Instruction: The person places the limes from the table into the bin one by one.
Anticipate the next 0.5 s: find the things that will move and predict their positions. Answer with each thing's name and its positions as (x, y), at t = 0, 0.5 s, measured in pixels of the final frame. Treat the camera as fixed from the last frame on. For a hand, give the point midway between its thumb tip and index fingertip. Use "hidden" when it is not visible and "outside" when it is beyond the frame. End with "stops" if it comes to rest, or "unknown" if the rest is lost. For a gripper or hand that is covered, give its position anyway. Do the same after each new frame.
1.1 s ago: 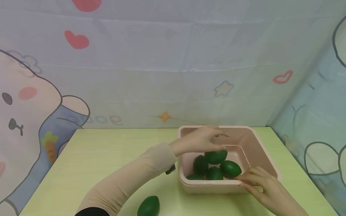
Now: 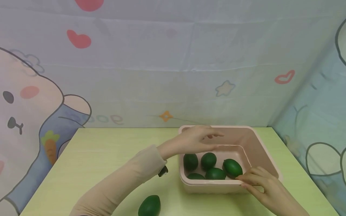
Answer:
left hand: (217, 139) (209, 140)

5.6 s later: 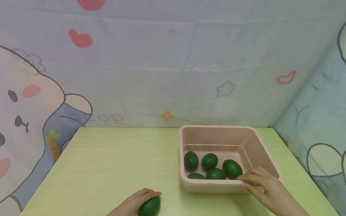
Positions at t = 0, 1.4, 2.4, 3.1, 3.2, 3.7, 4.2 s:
green lime: (149, 206) (150, 200) (152, 183) (156, 168) (157, 166) (161, 157) (164, 149)
left hand: (159, 201) (160, 193) (160, 177) (164, 164) (164, 162) (169, 154) (172, 147)

